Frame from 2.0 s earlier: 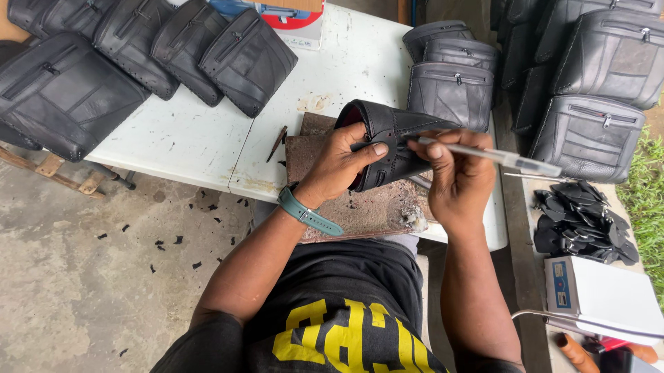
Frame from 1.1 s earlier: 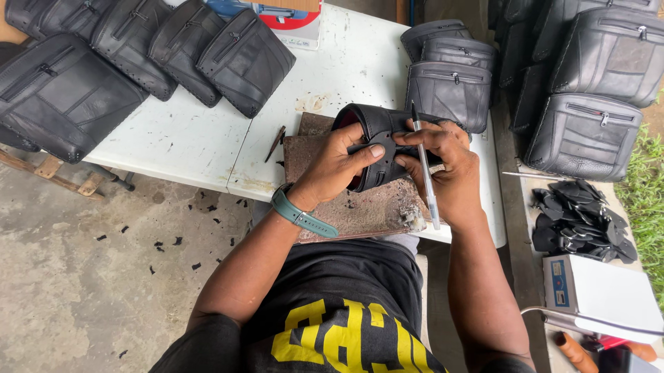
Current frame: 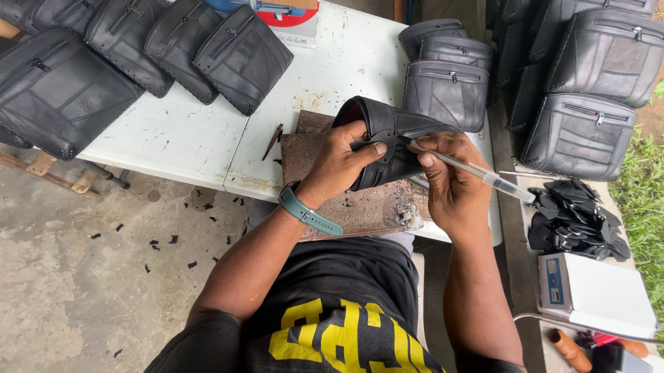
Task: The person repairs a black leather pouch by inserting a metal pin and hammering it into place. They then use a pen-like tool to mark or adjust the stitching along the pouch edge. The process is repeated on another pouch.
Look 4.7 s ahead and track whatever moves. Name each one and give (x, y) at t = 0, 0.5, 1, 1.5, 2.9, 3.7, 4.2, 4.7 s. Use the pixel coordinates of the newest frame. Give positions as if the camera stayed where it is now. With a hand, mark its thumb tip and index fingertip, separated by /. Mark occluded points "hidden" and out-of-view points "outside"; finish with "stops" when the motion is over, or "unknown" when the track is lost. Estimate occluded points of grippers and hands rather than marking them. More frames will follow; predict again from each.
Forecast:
black leather pouch with laced edge: (394, 140) (402, 140) (408, 146) (408, 145) (401, 149) (381, 136) (285, 67) (257, 82)
clear ballpoint pen: (469, 169) (458, 179) (470, 193) (491, 181) (440, 184) (466, 139) (378, 109) (345, 118)
small black leather tab template: (381, 138) (392, 148) (401, 159) (395, 148) (387, 155) (338, 119) (212, 46) (193, 59)
left hand: (383, 148)/(386, 138) (398, 154)/(397, 146) (409, 162)/(396, 164) (402, 154)/(398, 150) (395, 160)/(392, 152) (330, 121)/(331, 143) (200, 57)/(227, 58) (179, 64)/(205, 69)
right hand: (419, 155)/(423, 151) (417, 156)/(422, 150) (428, 164)/(436, 158) (431, 168)/(441, 166) (399, 176)/(407, 173) (439, 164)/(450, 144) (389, 123)/(389, 109) (361, 120)/(355, 119)

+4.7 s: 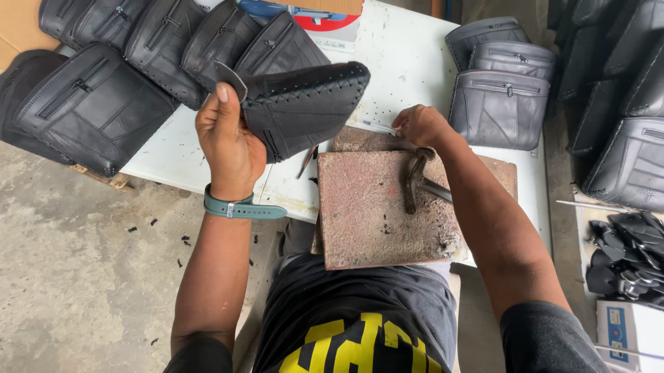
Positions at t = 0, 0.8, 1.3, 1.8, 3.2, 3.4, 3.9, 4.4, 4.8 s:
black leather pouch with laced edge: (299, 107) (376, 130) (477, 231) (363, 266) (305, 316) (301, 321) (298, 290) (323, 250) (302, 256)
small black leather tab template: (232, 80) (327, 80) (341, 104) (330, 115) stops
left hand: (220, 91)/(247, 94) (314, 86)/(332, 104) (349, 105)/(335, 113) (338, 264)/(319, 243) (319, 279)/(323, 269) (313, 284)/(318, 274) (312, 267)/(316, 255) (334, 228)/(337, 218) (241, 213)/(244, 197)
right hand: (398, 128)/(391, 127) (410, 121)/(414, 97) (589, 245)/(561, 228) (431, 281)/(409, 253) (347, 291)/(337, 253) (329, 289)/(323, 269) (359, 282)/(349, 266) (367, 254)/(368, 242) (346, 264)/(347, 251)

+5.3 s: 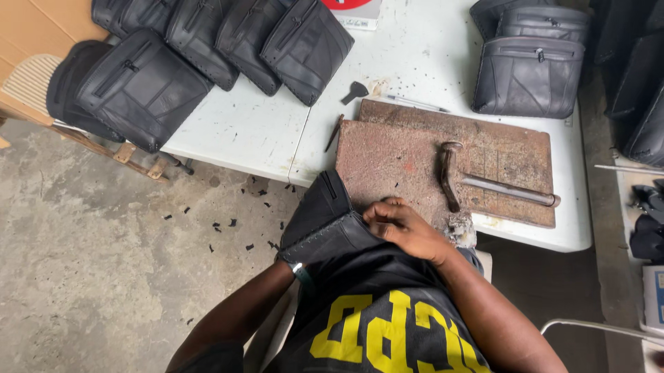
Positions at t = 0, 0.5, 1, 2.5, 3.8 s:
black leather pouch with laced edge: (324, 223) (354, 219) (363, 217) (352, 218) (346, 224)
thin rusty metal punch: (334, 134) (334, 134) (334, 134) (357, 194) (355, 176)
left hand: (333, 204)/(343, 199) (342, 221)/(347, 204) (369, 222)/(366, 217) (354, 202)/(352, 197) (363, 185)/(358, 182)
right hand: (369, 232)/(366, 226) (364, 220)/(384, 221) (389, 206)/(394, 186) (385, 230)/(362, 206) (385, 233)/(361, 207)

